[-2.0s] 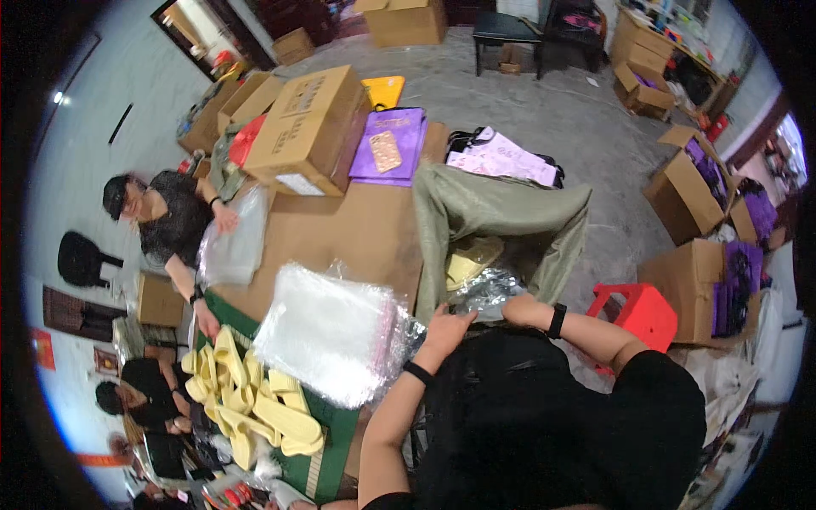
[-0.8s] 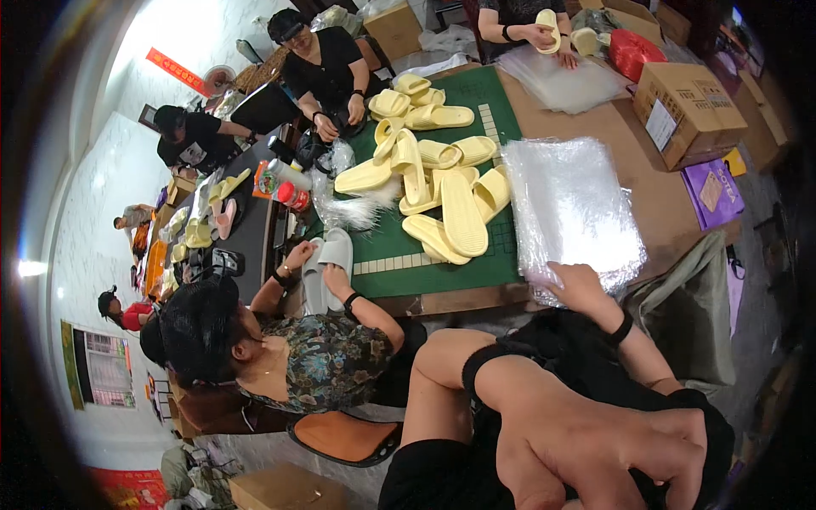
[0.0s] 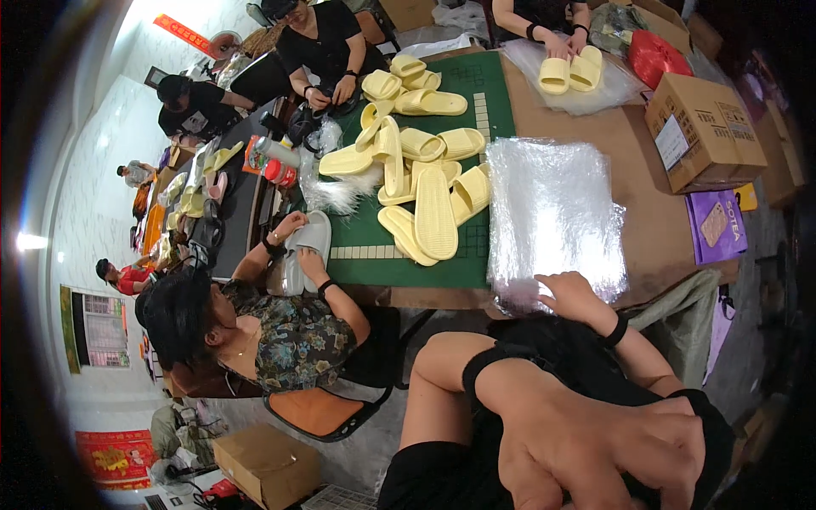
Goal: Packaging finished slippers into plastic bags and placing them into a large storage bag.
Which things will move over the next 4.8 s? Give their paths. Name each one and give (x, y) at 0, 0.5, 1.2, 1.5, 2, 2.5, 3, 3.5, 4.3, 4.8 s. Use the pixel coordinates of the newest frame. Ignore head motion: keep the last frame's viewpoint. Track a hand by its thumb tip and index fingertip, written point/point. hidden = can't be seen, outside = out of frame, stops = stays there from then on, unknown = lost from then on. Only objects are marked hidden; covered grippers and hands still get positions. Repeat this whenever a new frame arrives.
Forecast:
yellow slipper: (435, 213) (435, 213) (437, 210) (437, 223) (544, 236) (551, 262) (536, 254) (531, 247) (527, 246) (553, 242)
yellow slipper: (402, 236) (402, 236) (399, 230) (408, 230) (528, 275) (586, 222) (556, 262) (590, 236) (564, 229) (596, 241)
left hand: (510, 494)/outside (573, 290)/(589, 245) (436, 242)/(426, 236) (421, 258)/(421, 248) (502, 266)/(513, 250) (548, 220)/(555, 226) (521, 210)/(534, 217) (527, 253)/(524, 250) (516, 302)/(526, 289) (528, 294)/(532, 279)
right hand: (541, 298)/(540, 278) (541, 286)/(541, 264) (514, 283)/(516, 263) (516, 277)/(516, 239) (581, 239)/(580, 223) (592, 245)/(590, 250) (566, 241)/(567, 235) (592, 252)/(605, 237) (542, 255)/(545, 239) (564, 276)/(572, 258)

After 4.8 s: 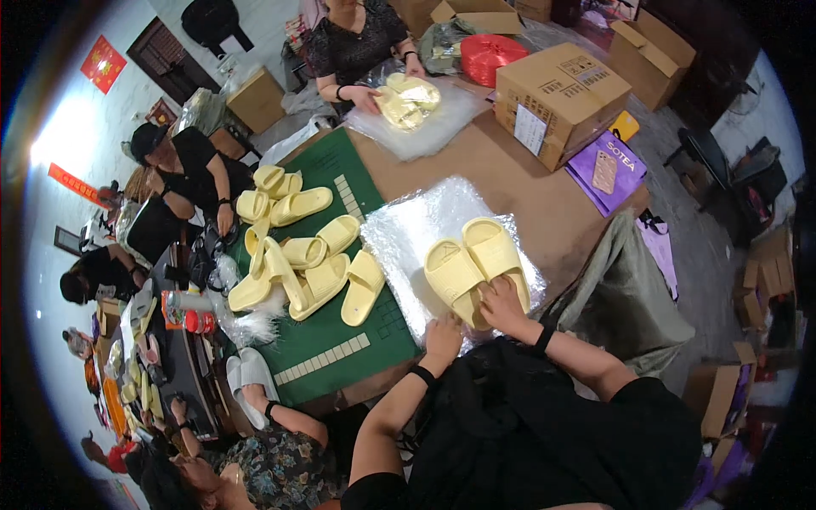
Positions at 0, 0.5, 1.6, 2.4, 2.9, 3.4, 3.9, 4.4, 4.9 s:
yellow slipper: (458, 280) (477, 266) (498, 325) (512, 341) (496, 310) (474, 268) (448, 251) (424, 275) (430, 275)
yellow slipper: (496, 259) (526, 258) (539, 340) (500, 315) (520, 277) (515, 262) (489, 232) (457, 251) (457, 247)
clear plastic bag: hidden hidden (451, 238) (465, 260) (461, 254) (475, 246) (466, 253) (443, 267) (447, 269)
left hand: (462, 334)/(459, 320) (458, 336)/(467, 314) (458, 307)/(460, 304) (456, 288)/(460, 279) (477, 297)/(483, 280) (494, 314)/(503, 296) (505, 320)/(516, 307) (491, 307)/(498, 292) (501, 290)/(500, 269)
right hand: (483, 305)/(481, 285) (498, 300)/(498, 289) (526, 309)/(510, 314) (533, 328)/(517, 329) (505, 322)/(504, 308) (490, 303)/(493, 285) (479, 284)/(473, 270) (492, 318)/(480, 304) (491, 284)/(484, 281)

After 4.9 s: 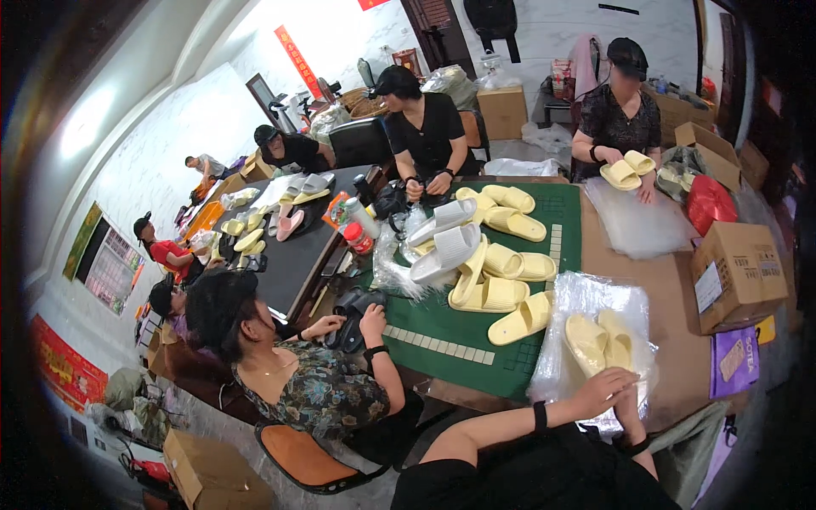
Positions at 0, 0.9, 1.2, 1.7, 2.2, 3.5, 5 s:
yellow slipper: (588, 347) (686, 323) (662, 336) stops
yellow slipper: (617, 340) (702, 323) (682, 339) stops
yellow slipper: (522, 319) (522, 319) (522, 319) (522, 319) (522, 319) (528, 290) (617, 340)
yellow slipper: (534, 268) (534, 268) (534, 268) (534, 268) (534, 268) (548, 283) (605, 321)
clear plastic bag: (603, 351) (695, 323) (670, 355) stops
left hand: (624, 392)/(634, 376) (554, 411)/(561, 402) (556, 412)/(564, 401) (557, 410)/(563, 402) (555, 393)/(560, 379) (532, 290)/(530, 282) (602, 384)/(602, 374)
right hand: (614, 385)/(610, 380) (729, 319)/(725, 308) (671, 377)/(668, 374) (616, 398)/(616, 398) (572, 415)/(573, 398) (568, 417)/(567, 403) (571, 422)/(571, 406)

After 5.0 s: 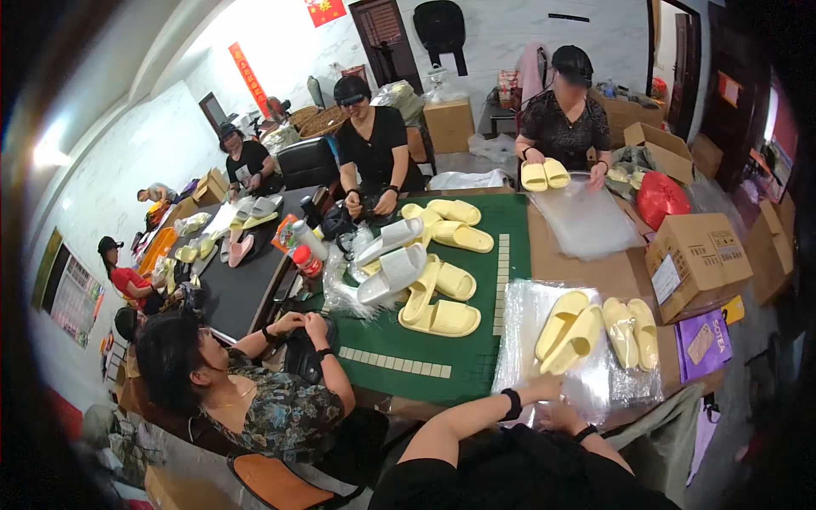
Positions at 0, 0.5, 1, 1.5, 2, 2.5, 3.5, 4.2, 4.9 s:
yellow slipper: (575, 340) (577, 341) (605, 328) (583, 347) (577, 345) (583, 427) (560, 425) (587, 368) (558, 334)
yellow slipper: (560, 324) (560, 324) (560, 324) (560, 324) (559, 327) (596, 399) (582, 397) (557, 347) (528, 331)
clear plastic bag: hidden hidden hidden hidden hidden (540, 340) (548, 348) (562, 356) (539, 339)
left hand: (564, 385)/(564, 375) (530, 413)/(537, 399) (525, 412)/(534, 400) (512, 413)/(521, 398) (513, 418)/(523, 399) (527, 389)/(531, 371) (538, 374)/(539, 370) (572, 401)/(579, 380) (543, 384)/(549, 370)
right hand: (539, 425)/(537, 409) (556, 347)/(566, 325) (573, 328)/(584, 320) (549, 340)/(562, 328) (554, 342)/(560, 334) (602, 423)/(592, 414) (576, 423)/(570, 413) (563, 382)/(573, 365) (558, 367)/(559, 361)

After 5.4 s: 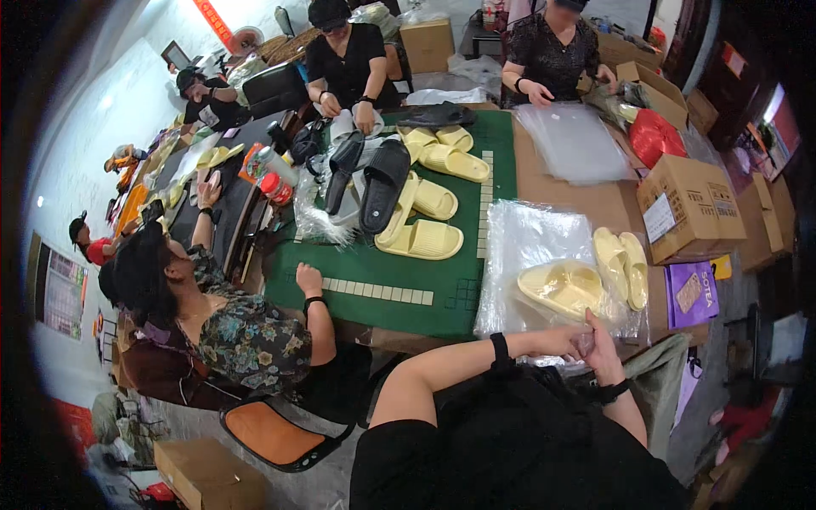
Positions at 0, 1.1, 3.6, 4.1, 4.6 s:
yellow slipper: (561, 293) (622, 242) stops
yellow slipper: (564, 275) (645, 253) stops
black slipper: (383, 185) (383, 185) (573, 280) (565, 280) (561, 279)
black slipper: (342, 171) (342, 171) (342, 171) (342, 171) (532, 303)
clear plastic bag: (561, 291) (634, 257) stops
left hand: (576, 357)/(593, 335) (375, 227)/(386, 235) unknown
right hand: (591, 311)/(573, 323) (622, 330)/(616, 333) (593, 291)/(591, 268) (584, 293)/(585, 280) (543, 305)/(544, 299)

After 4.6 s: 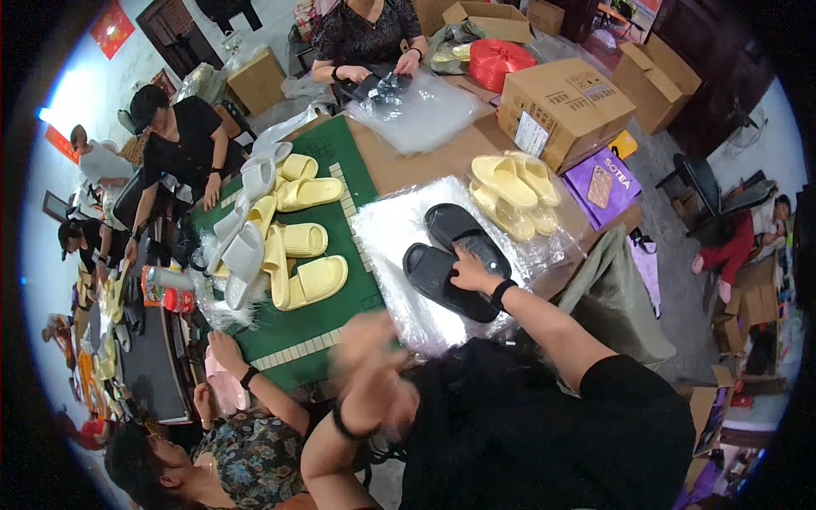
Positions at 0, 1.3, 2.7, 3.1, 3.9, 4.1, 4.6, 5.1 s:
black slipper: (468, 242) (527, 302) (514, 317) (498, 301) (499, 258) (486, 252) (487, 255) (480, 255)
black slipper: (446, 283) (496, 276) (469, 313) (485, 274) (458, 294) (441, 292) (455, 303) (469, 312)
clear plastic bag: (423, 261) (427, 258) (431, 261) (427, 261) (420, 244) (425, 248) (419, 255) (425, 262)
left hand: (433, 376)/(409, 343) (457, 315)/(440, 286) (436, 284)/(440, 279) (443, 276)/(444, 267) (470, 305)/(479, 284) (451, 302)/(460, 278) (444, 287)/(446, 263) (439, 296)/(447, 273)
right hand: (457, 279)/(457, 272) (536, 297)/(528, 293) (509, 323)/(498, 302) (512, 296)/(507, 289) (484, 298)/(486, 282) (472, 296)/(474, 282) (477, 301)/(485, 293) (485, 300)/(479, 289)

